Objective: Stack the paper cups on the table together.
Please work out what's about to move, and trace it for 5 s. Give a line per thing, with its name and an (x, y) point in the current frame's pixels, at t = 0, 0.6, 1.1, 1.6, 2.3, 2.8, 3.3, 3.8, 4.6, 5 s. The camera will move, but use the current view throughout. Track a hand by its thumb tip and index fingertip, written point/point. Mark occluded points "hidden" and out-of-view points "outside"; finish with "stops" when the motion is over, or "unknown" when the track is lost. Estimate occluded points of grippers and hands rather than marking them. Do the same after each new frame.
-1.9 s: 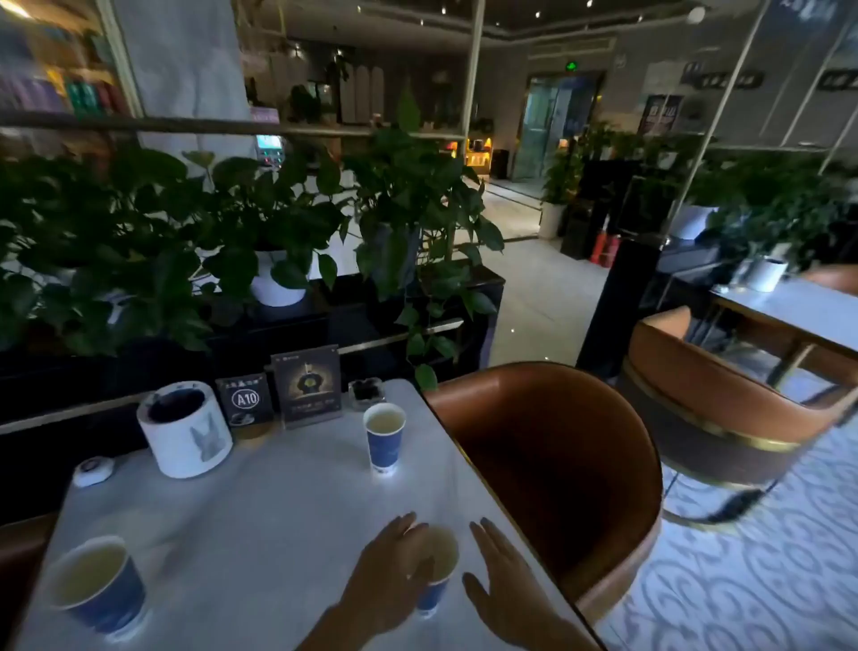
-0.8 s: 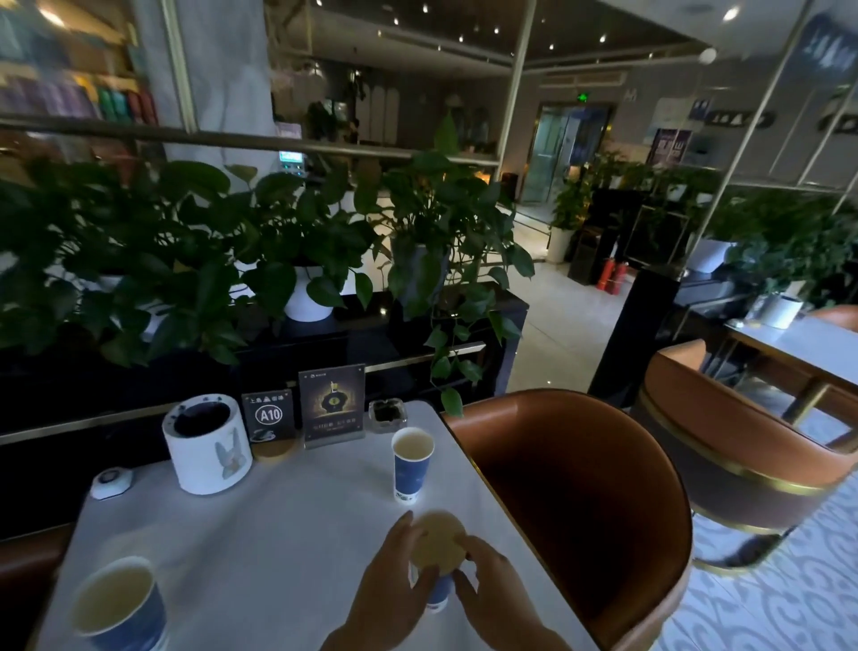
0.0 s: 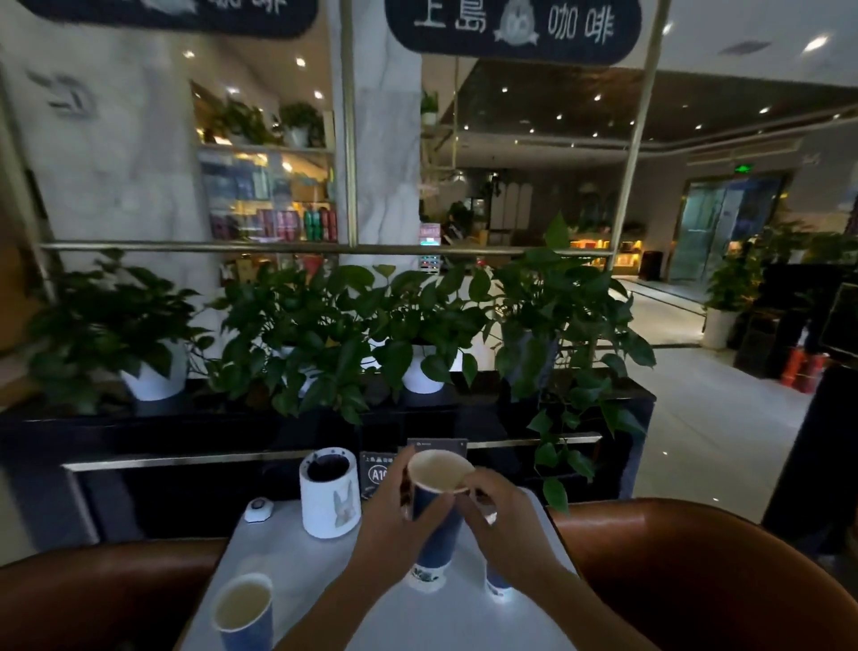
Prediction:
blue and white paper cup: (436, 517) (418, 496) (417, 537) (404, 575) (400, 597) (399, 605) outside outside outside outside
blue and white paper cup: (499, 577) (499, 577) (499, 577) (499, 577) (499, 543) (499, 544) (487, 548) (463, 615) outside outside
left hand: (450, 499)/(423, 450) (454, 489)/(411, 451) (448, 528)/(411, 498) (429, 566)/(401, 541) (424, 590)/(400, 574) (425, 601)/(401, 584) outside/(393, 625) outside outside outside
right hand: (457, 496)/(455, 487) (451, 457)/(442, 456) (476, 506)/(467, 495) (492, 538)/(494, 534) (491, 545)/(497, 553) (492, 546)/(496, 553) (499, 549)/(500, 540) (490, 611)/(493, 595) outside outside

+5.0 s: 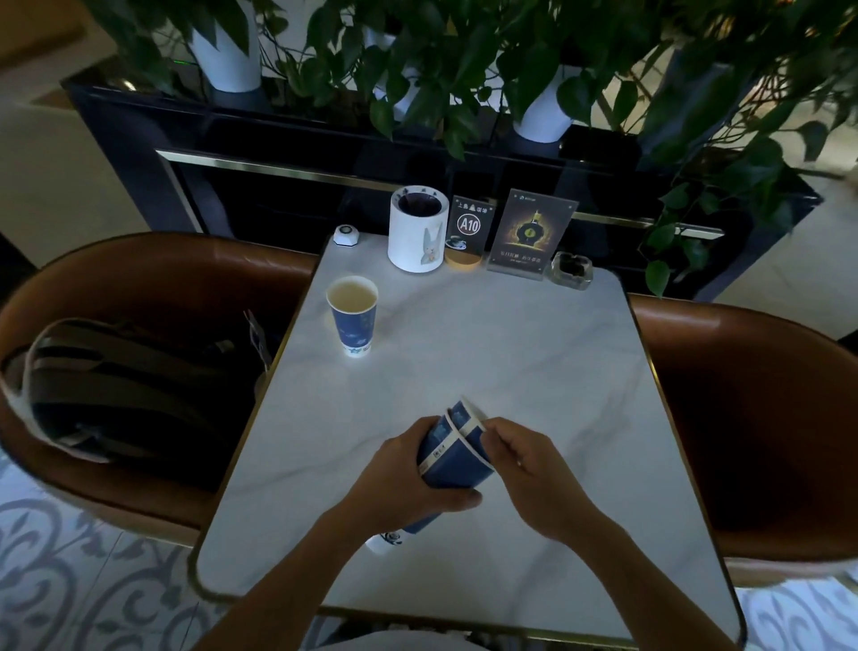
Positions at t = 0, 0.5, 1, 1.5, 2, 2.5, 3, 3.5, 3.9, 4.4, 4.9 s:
blue and white paper cup: (436, 477) (429, 480) (437, 457) (437, 441) (449, 430) (443, 410) (447, 411) (463, 434) (486, 515) (490, 485) (479, 474)
blue and white paper cup: (465, 424) (456, 435) (459, 421) (454, 406) (459, 393) (452, 377) (455, 379) (469, 401) (476, 482) (471, 463) (460, 460)
blue and white paper cup: (354, 315) (354, 315) (354, 315) (354, 315) (354, 315) (354, 315) (370, 303) (376, 341) (395, 419) (394, 413) (412, 443)
left hand: (479, 500)/(459, 433) (473, 505)/(458, 440) (468, 481)/(447, 407) (464, 460)/(442, 394) (370, 396)/(360, 386) (353, 309)/(334, 302) (385, 308)/(373, 277) (373, 320)/(355, 295) (376, 388)/(359, 363) (364, 391)/(357, 359) (395, 432)/(387, 383)
right hand: (484, 430)/(477, 453) (450, 450)/(442, 418) (437, 453)/(473, 405) (433, 431)/(463, 393) (444, 423)/(472, 379) (439, 406)/(461, 366) (441, 408)/(465, 369) (453, 430)/(480, 390) (458, 518)/(484, 446) (459, 502)/(474, 438) (448, 496)/(454, 426)

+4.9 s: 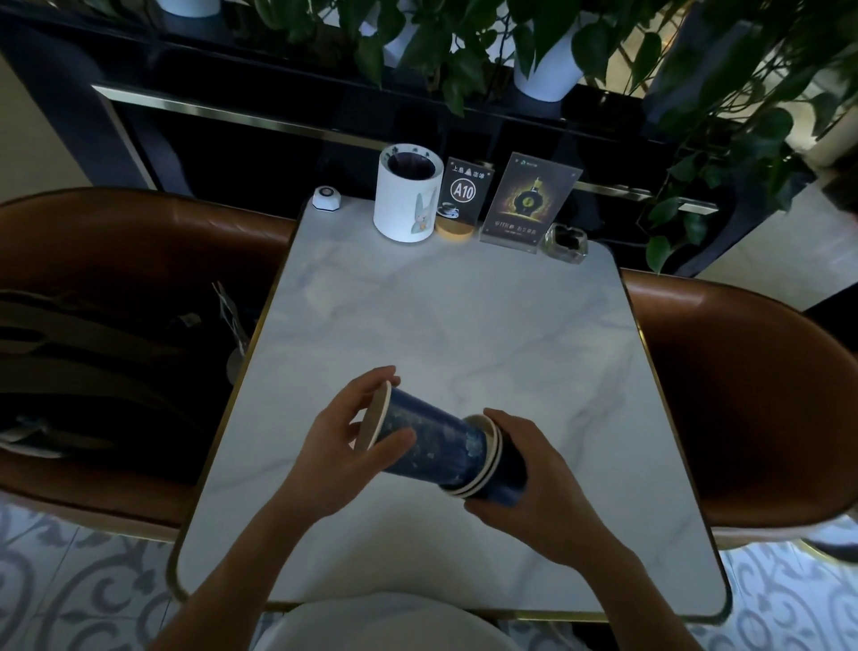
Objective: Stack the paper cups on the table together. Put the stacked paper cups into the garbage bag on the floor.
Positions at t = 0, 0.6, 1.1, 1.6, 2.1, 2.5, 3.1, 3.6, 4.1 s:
blue and white paper cup: (504, 475) (497, 477) (498, 487) (518, 540) (540, 630) outside outside outside outside
blue and white paper cup: (483, 460) (477, 463) (478, 476) (482, 504) (493, 560) (539, 611) outside outside outside
blue and white paper cup: (424, 439) (456, 447) (456, 459) (459, 487) (475, 543) (515, 589) outside outside outside
left hand: (409, 430)/(394, 372) (449, 472)/(436, 401) (463, 490)/(450, 412) (459, 522)/(451, 440) (466, 582)/(471, 488) (499, 629)/(523, 532) outside outside outside
right hand: (467, 497)/(478, 424) (455, 499)/(478, 412) (456, 515)/(475, 419) (475, 541)/(480, 446) (505, 563)/(487, 519) (556, 609)/(530, 565) outside outside outside

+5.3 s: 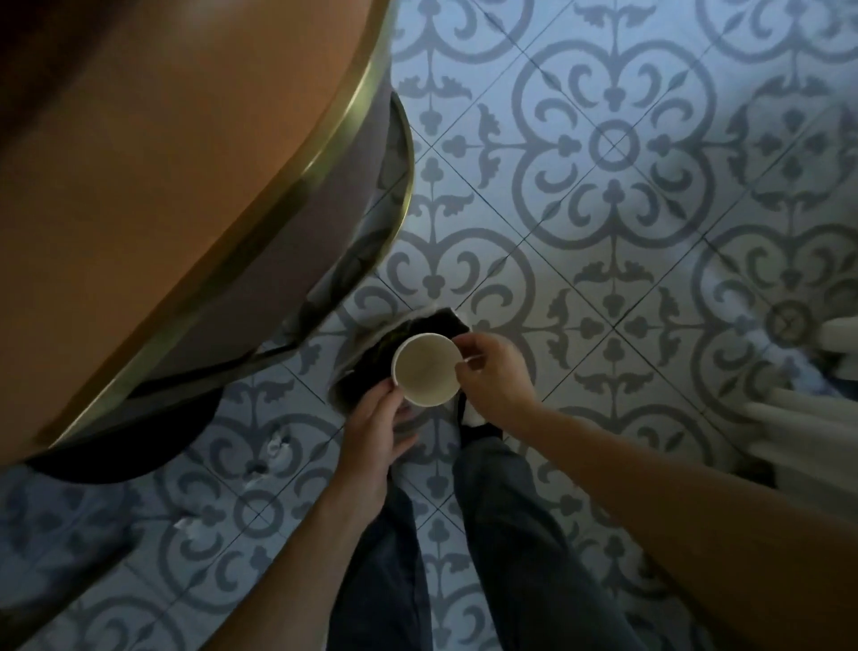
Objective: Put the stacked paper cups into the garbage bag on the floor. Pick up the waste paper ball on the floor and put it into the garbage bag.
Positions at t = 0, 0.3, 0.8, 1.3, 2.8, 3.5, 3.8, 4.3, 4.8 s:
blue and white paper cup: (428, 375) (433, 350) (443, 338) (439, 333) (439, 333) hidden hidden hidden hidden
blue and white paper cup: (428, 369) (433, 347) (444, 335) (441, 329) (441, 329) hidden hidden hidden hidden
left hand: (402, 384)/(409, 373) (414, 355)/(418, 349) (431, 352)/(435, 343) (430, 361)/(416, 345) outside (180, 565)/(153, 552) (193, 553)/(163, 536) (216, 540)/(189, 517) (217, 535)/(190, 513)
right hand: (461, 365)/(451, 342) (462, 350)/(451, 338) (462, 363)/(455, 353) (465, 371)/(452, 356) outside/(158, 616) (207, 515)/(177, 504) (214, 489)/(183, 482) (244, 494)/(227, 483) (263, 491)/(252, 488)

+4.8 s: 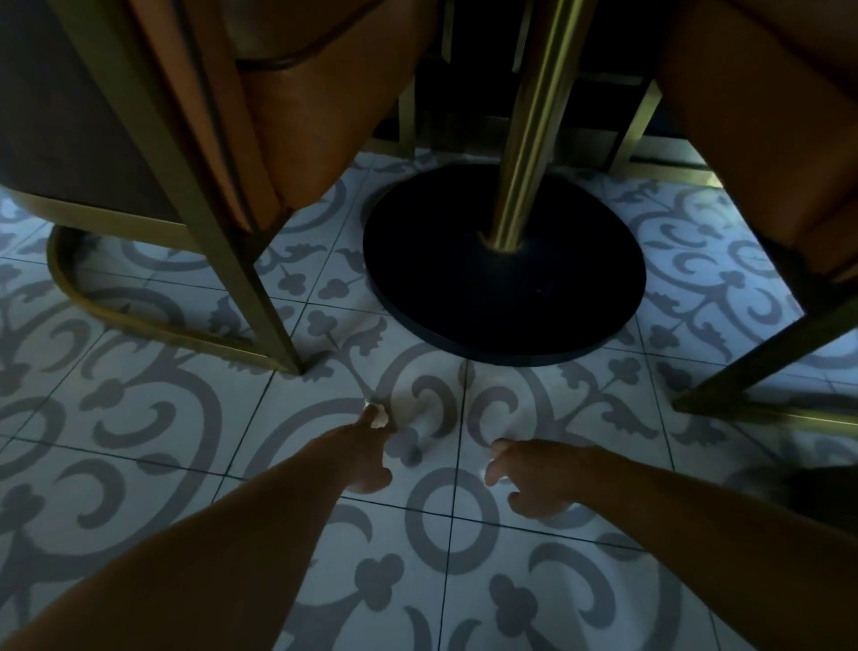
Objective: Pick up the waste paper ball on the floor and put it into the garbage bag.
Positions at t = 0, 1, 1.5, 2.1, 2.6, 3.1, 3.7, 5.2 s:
crumpled white paper ball: (377, 415) (403, 430) (400, 425) (418, 428) (415, 428) (418, 423) (428, 441) (405, 426)
small crumpled white paper ball: (493, 474) (512, 441) (513, 441) (513, 441) (504, 435) (460, 403) (436, 429) hidden
left hand: (385, 473)/(388, 415) (412, 433)/(402, 424) (408, 421)/(412, 408) (424, 421)/(424, 406) (422, 423)/(436, 413) (438, 419)/(443, 405) (455, 382)/(461, 425) (408, 368)/(416, 412)
right hand: (513, 495)/(484, 477) (510, 446)/(498, 446) (510, 447)/(499, 447) (512, 448)/(498, 447) (497, 437)/(491, 430) (461, 412)/(456, 394) (432, 431)/(452, 423) (577, 490)/(554, 476)

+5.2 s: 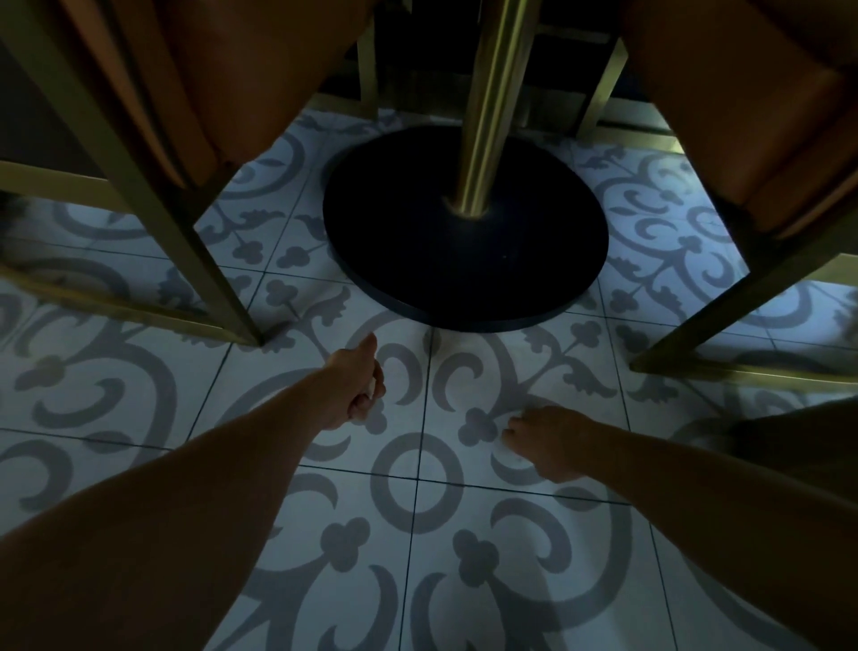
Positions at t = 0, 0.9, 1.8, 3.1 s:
crumpled white paper ball: (367, 393) outside hidden outside
left hand: (370, 335)/(378, 379) (287, 649)/outside unknown
right hand: (538, 448)/(516, 436) (438, 619)/(493, 635) unknown

